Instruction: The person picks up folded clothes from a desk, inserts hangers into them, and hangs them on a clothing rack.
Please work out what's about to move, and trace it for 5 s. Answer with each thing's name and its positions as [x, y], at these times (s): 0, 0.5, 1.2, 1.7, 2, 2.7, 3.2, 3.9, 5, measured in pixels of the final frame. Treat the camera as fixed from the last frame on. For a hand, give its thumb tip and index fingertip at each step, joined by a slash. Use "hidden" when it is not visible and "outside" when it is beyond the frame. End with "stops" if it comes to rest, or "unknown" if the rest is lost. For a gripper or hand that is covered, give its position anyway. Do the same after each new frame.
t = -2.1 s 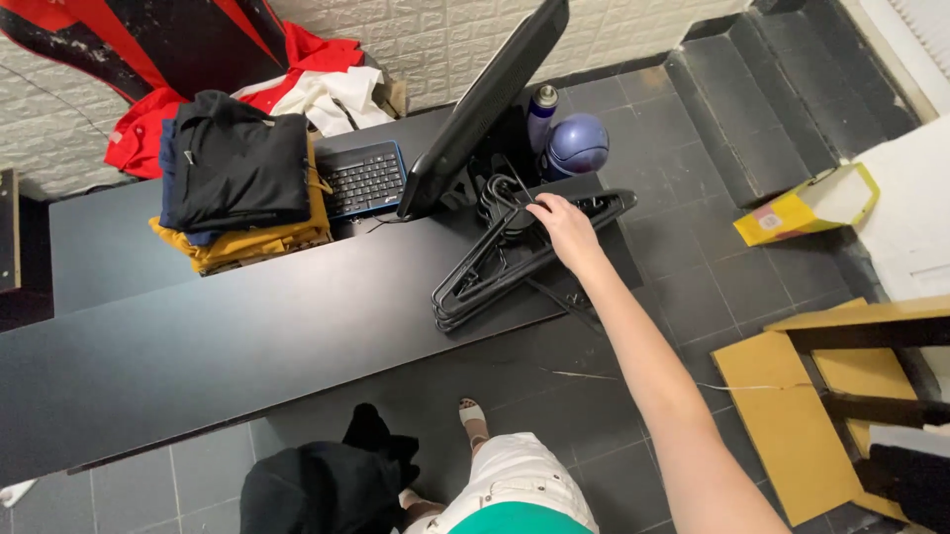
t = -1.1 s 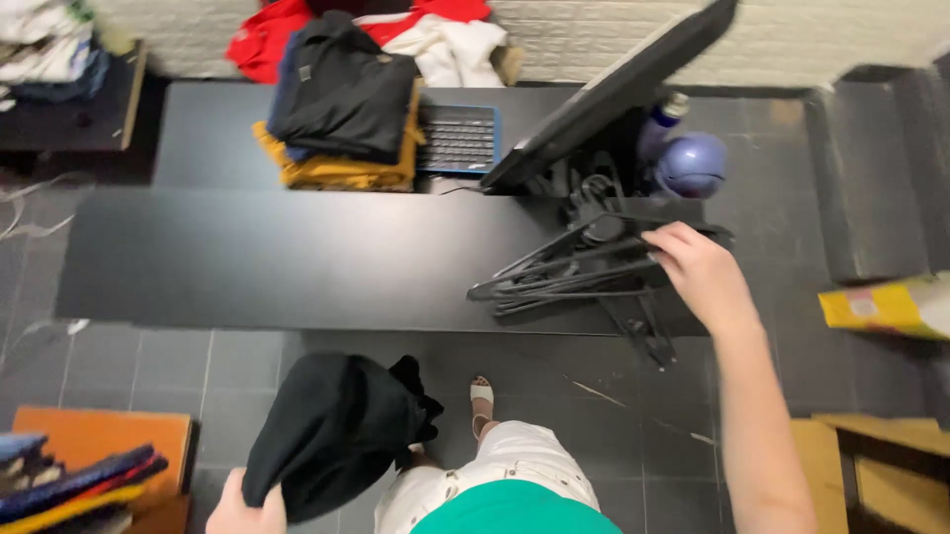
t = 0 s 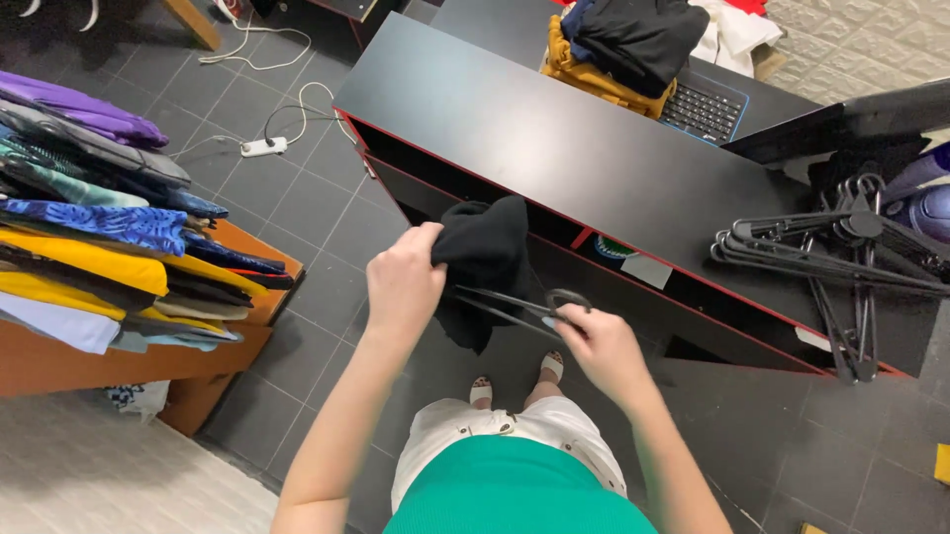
black hoodie: [482, 270] [465, 312] [484, 327] [488, 318] [457, 316] [501, 321] [528, 314] [522, 324] [565, 345]
black plastic hanger: [534, 313] [511, 336] [575, 349] [561, 316] [549, 316] [478, 302] [493, 288] [555, 297] [607, 328]
left hand: [434, 262]/[439, 234] [468, 316]/[474, 283] [506, 350]/[498, 314] [488, 305]/[489, 263] [460, 311]/[456, 257] [409, 298]/[418, 273] [453, 299]/[457, 276] [406, 248]/[411, 231] [516, 301]/[494, 310]
right hand: [560, 326]/[553, 314] [515, 347]/[511, 345] [564, 358]/[564, 369] [548, 364]/[573, 357] [524, 349]/[527, 332] [643, 307]/[637, 291] [522, 334]/[528, 308] [626, 340]/[621, 319] [716, 363]/[697, 348]

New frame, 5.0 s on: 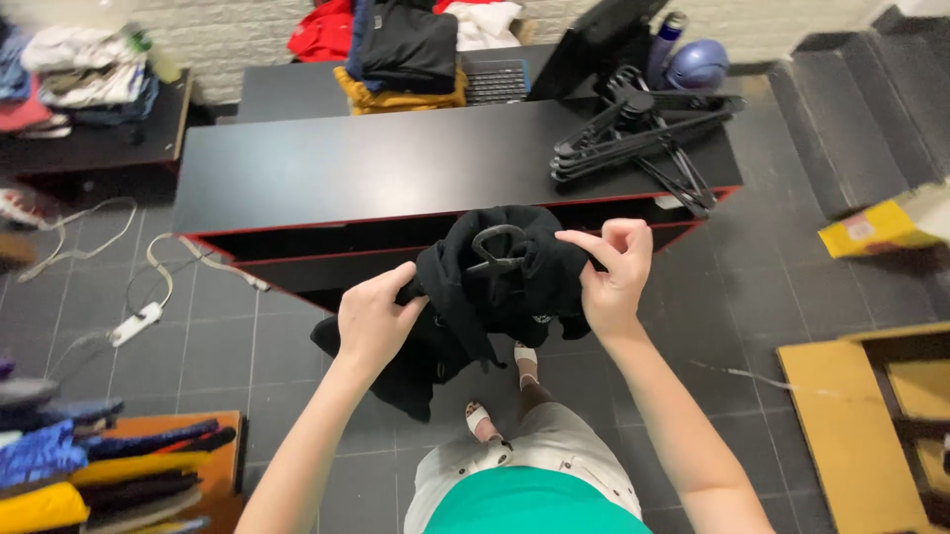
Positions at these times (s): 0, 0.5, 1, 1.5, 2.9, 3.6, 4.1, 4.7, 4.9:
black hoodie: [475, 297] [573, 294] [840, 413] outside outside outside outside outside outside
black plastic hanger: [497, 264] [578, 269] [857, 403] outside outside outside outside outside outside
left hand: [420, 290]/[404, 306] [487, 280]/[494, 263] [728, 363]/[785, 335] [945, 489]/outside outside outside outside outside outside
right hand: [585, 239]/[563, 235] [639, 321]/[673, 277] [880, 441]/[899, 446] outside outside outside outside outside outside

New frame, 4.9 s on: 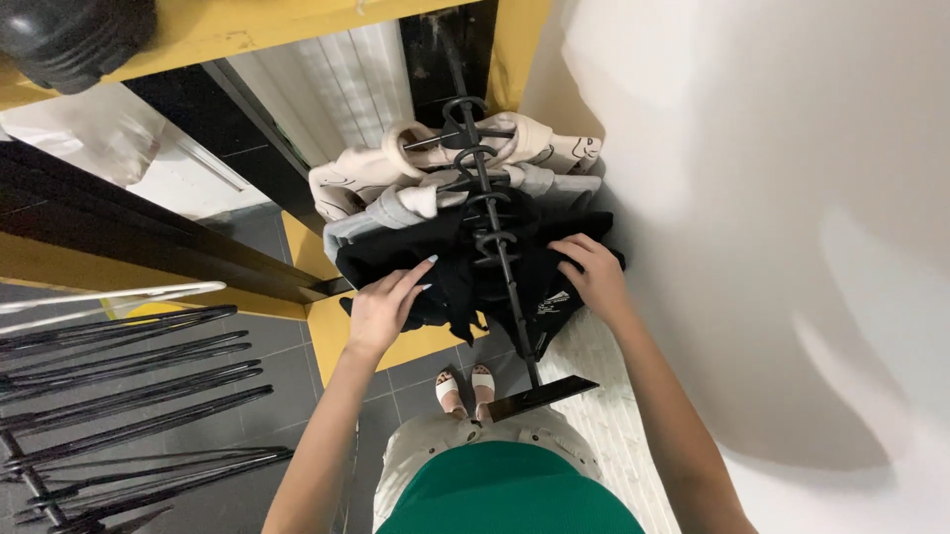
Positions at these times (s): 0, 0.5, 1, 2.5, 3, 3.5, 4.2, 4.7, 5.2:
left hand: [418, 286]/[426, 261] [431, 285]/[419, 268] [486, 323]/[466, 289] unknown
right hand: [559, 264]/[549, 246] [557, 266]/[558, 247] [514, 315]/[509, 283] outside outside outside outside outside outside

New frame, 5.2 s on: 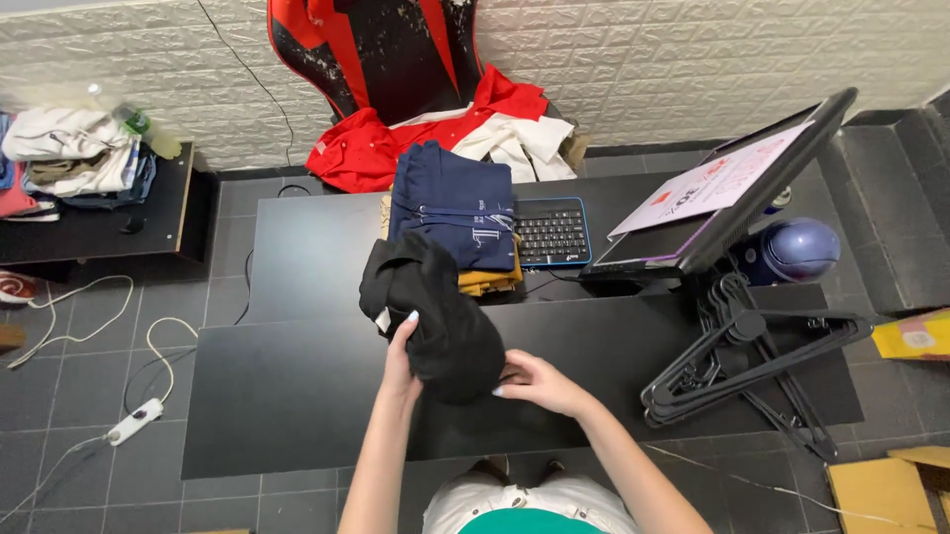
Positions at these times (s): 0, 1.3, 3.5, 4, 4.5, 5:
black shirt with white label: [433, 319] outside hidden hidden outside outside
black plastic hanger: [753, 347] [753, 347] [753, 347] [725, 340] [763, 360] [742, 497]
left hand: [413, 310]/[431, 305] outside unknown
right hand: [496, 395]/[484, 362] outside [711, 429]/[704, 419] [747, 311]/[739, 309] [799, 340]/[787, 328] [786, 509]/[809, 510]

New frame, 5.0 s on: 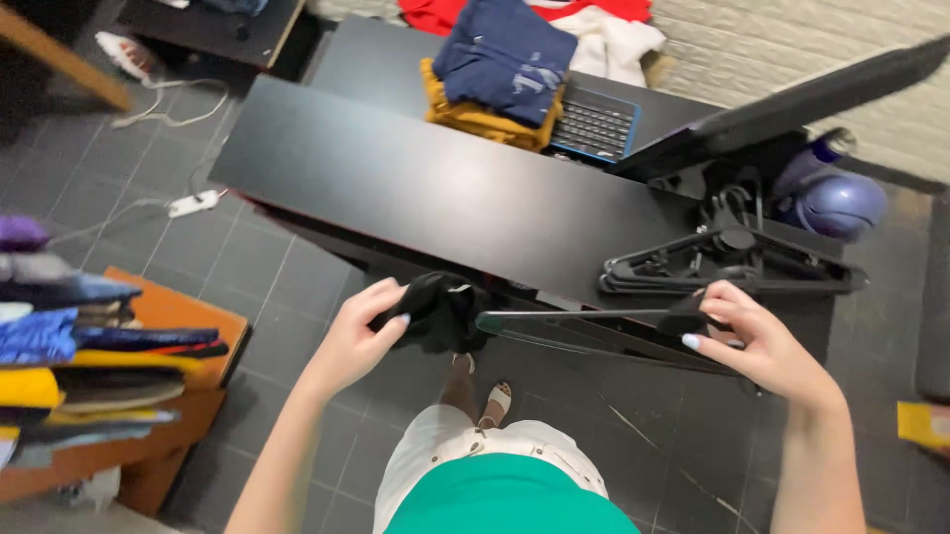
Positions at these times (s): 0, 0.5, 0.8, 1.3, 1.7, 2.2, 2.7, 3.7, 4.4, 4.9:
black shirt with white label: [442, 311] [444, 337] [438, 375] [430, 373] [376, 363] [349, 353] [343, 354] [443, 474] outside outside
black plastic hanger: [661, 326] [611, 311] [612, 316] [499, 343] [424, 335] [351, 351] [334, 319] [464, 462] outside outside
left hand: [403, 317]/[412, 320] [423, 345]/[453, 325] [421, 359]/[443, 347] [457, 348]/[478, 336] [380, 326]/[400, 311] [302, 342]/[327, 321] [282, 317]/[306, 297] [429, 410]/[454, 413] outside/[623, 524] outside
right hand: [695, 335]/[715, 342] [627, 311]/[609, 299] [627, 310]/[611, 300] [518, 334]/[515, 331] [493, 364]/[492, 360] [496, 325]/[481, 300] [519, 350]/[522, 338] [492, 472]/[500, 457] outside outside

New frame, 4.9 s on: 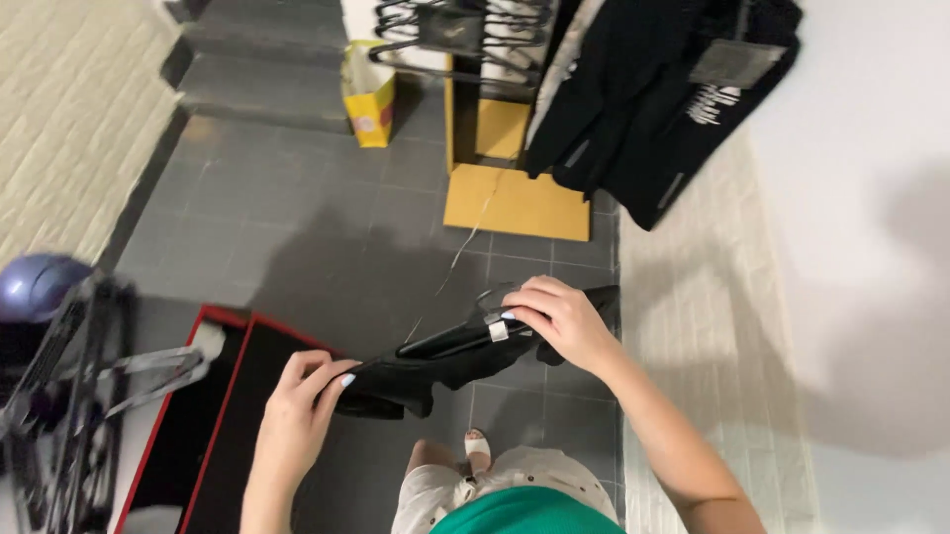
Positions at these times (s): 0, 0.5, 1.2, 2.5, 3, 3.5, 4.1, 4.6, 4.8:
black shirt with white label: [453, 360] [552, 247] [605, 136] [616, 64] [676, 54] [693, 71] [689, 72] [693, 64] [696, 60]
black plastic hanger: [475, 329] [541, 227] [617, 129] [631, 70] [698, 42] [703, 50] [702, 54] [698, 46] [704, 42]
left hand: [347, 379]/[356, 365] [466, 243]/[474, 239] [552, 123]/[555, 123] [577, 49]/[580, 44] [647, 21]/[649, 19] [658, 34]/[659, 33] [649, 40]/[645, 40] [648, 34]/[644, 32] [650, 30]/[648, 25]
right hand: [513, 310]/[504, 304] [581, 217]/[577, 212] [672, 134]/[665, 125] [754, 42]/[742, 48] [731, 73]/[722, 67] [748, 71]/[746, 63] [757, 89]/[768, 83] [758, 136]/[759, 136] [769, 89]/[784, 76]

